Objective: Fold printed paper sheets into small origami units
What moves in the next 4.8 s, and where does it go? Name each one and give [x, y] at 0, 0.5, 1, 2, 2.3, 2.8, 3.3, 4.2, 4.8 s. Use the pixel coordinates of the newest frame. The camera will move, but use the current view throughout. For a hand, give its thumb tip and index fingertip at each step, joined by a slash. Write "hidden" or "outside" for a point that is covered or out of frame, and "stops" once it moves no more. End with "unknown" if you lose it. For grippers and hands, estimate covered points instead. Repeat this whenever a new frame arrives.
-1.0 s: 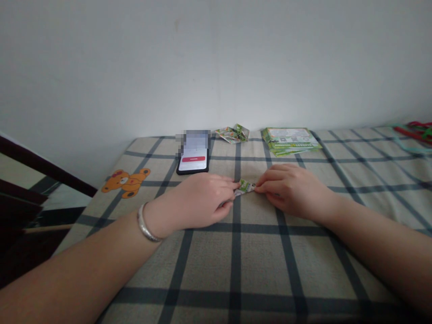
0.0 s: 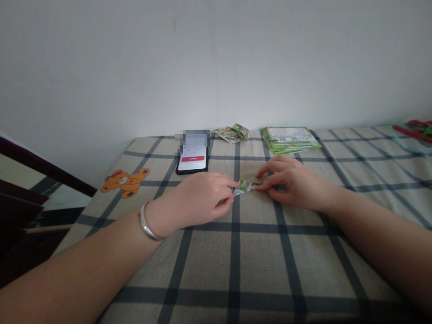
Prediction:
left hand: [233, 198]/[231, 204] [235, 195]/[237, 193] [235, 193]/[242, 186] [236, 185]/[243, 177] [236, 184]/[243, 174] [238, 183]/[244, 170] [236, 181]/[239, 181] [238, 187]/[246, 176] [241, 187]/[242, 180]
right hand: [267, 190]/[258, 193] [259, 190]/[253, 188] [254, 188]/[250, 186] [252, 192]/[243, 194] [252, 192]/[242, 193] [251, 192]/[243, 193] [249, 193]/[250, 190] [251, 189]/[248, 183] [252, 186]/[247, 180]

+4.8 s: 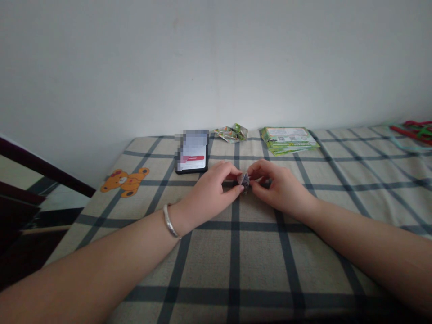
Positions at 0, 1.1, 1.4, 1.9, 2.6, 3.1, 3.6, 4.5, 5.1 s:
left hand: [241, 186]/[242, 180] [237, 187]/[245, 182] [237, 190]/[244, 187] [237, 191]/[243, 191] [232, 191]/[241, 192] [236, 191]/[244, 187] [238, 192]/[244, 181] [241, 196]/[249, 179] [242, 199]/[247, 188]
right hand: [252, 185]/[247, 179] [253, 184]/[245, 184] [253, 187]/[245, 186] [254, 190]/[244, 188] [250, 200]/[246, 199] [252, 200]/[247, 202] [250, 191]/[249, 181] [249, 185]/[247, 185] [250, 185]/[251, 186]

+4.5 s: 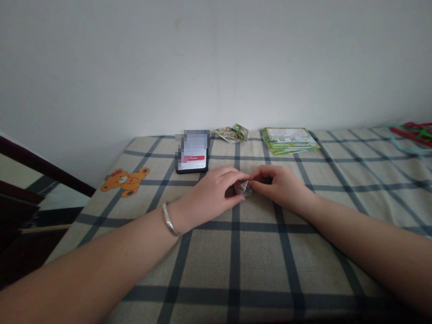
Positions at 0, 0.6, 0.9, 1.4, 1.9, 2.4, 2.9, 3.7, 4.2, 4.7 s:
left hand: [241, 196]/[250, 179] [243, 199]/[247, 188] [242, 198]/[246, 188] [242, 198]/[247, 192] [243, 197]/[247, 195] [241, 197]/[243, 196] [239, 194]/[243, 186] [242, 190]/[242, 186] [241, 188]/[234, 193] [247, 194]/[236, 190]

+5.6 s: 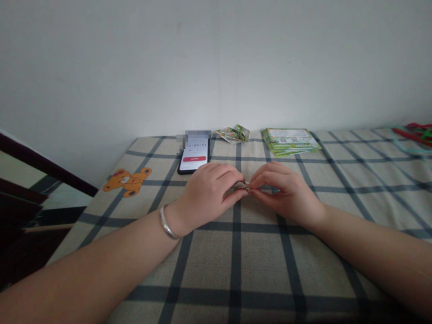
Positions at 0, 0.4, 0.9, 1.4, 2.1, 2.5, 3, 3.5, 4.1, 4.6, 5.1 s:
green printed paper origami piece: [245, 186] [245, 189] [243, 181] [244, 185] [246, 179] [248, 178] [250, 180] [247, 190] stops
left hand: [245, 192]/[241, 185] [241, 189]/[240, 191] [233, 184]/[235, 187] [241, 189]/[241, 187] [234, 183]/[239, 179] [232, 179]/[239, 170] [236, 182]/[240, 173] [241, 186]/[244, 187] [243, 187]/[246, 190] [241, 189]/[242, 190] [241, 189]/[242, 191]
right hand: [252, 191]/[253, 193] [250, 192]/[249, 195] [255, 188]/[253, 189] [251, 191]/[246, 191] [256, 186]/[255, 181] [263, 178]/[267, 170] [267, 178]/[252, 172] [251, 191]/[249, 186] [253, 190]/[250, 191] [252, 191]/[246, 190] [246, 191]/[246, 194]

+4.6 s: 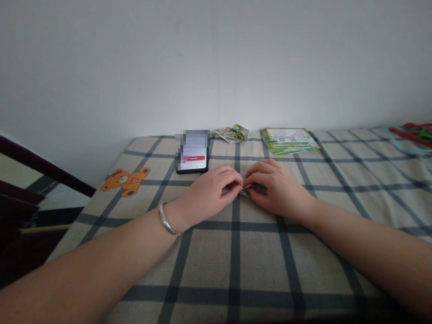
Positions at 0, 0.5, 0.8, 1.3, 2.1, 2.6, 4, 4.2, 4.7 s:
left hand: [240, 187]/[241, 189] [239, 187]/[240, 190] [236, 188]/[239, 190] [244, 193]/[244, 195] [236, 189]/[235, 188] [234, 185]/[236, 186] [239, 190]/[228, 188] [237, 190]/[228, 188] [234, 191]/[224, 188]
right hand: [250, 189]/[244, 189] [245, 189]/[244, 193] [250, 188]/[251, 187] [258, 182]/[256, 186] [256, 195]/[259, 186] [253, 188]/[259, 181] [246, 190]/[255, 191] [244, 190]/[256, 189] [246, 189]/[258, 187]

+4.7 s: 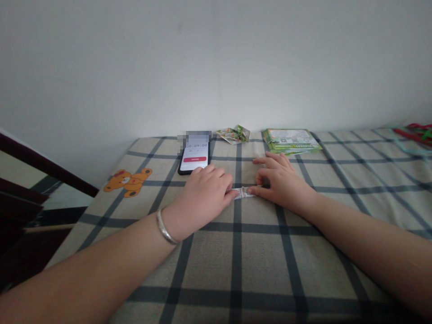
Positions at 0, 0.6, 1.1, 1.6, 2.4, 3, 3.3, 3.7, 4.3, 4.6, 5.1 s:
green printed paper origami piece: [243, 192] [243, 191] [244, 190] [246, 190] [247, 186] [246, 181] [246, 180] [245, 172] [246, 156] [229, 144] [220, 134]
left hand: [236, 193]/[226, 190] [231, 187]/[228, 188] [232, 186]/[231, 188] [241, 195]/[241, 186] [241, 191]/[236, 190] [239, 185]/[236, 185] [235, 181]/[234, 180] [229, 176]/[231, 177] [237, 188]/[238, 189] [237, 192]/[236, 193] [234, 189]/[233, 190]
right hand: [248, 191]/[260, 189] [254, 184]/[260, 185] [255, 184]/[261, 184] [251, 196]/[251, 189] [248, 190]/[250, 189] [255, 185]/[255, 183] [257, 181]/[258, 182] [263, 176]/[257, 172] [259, 155]/[257, 152] [240, 148]/[240, 152] [228, 140]/[229, 144]

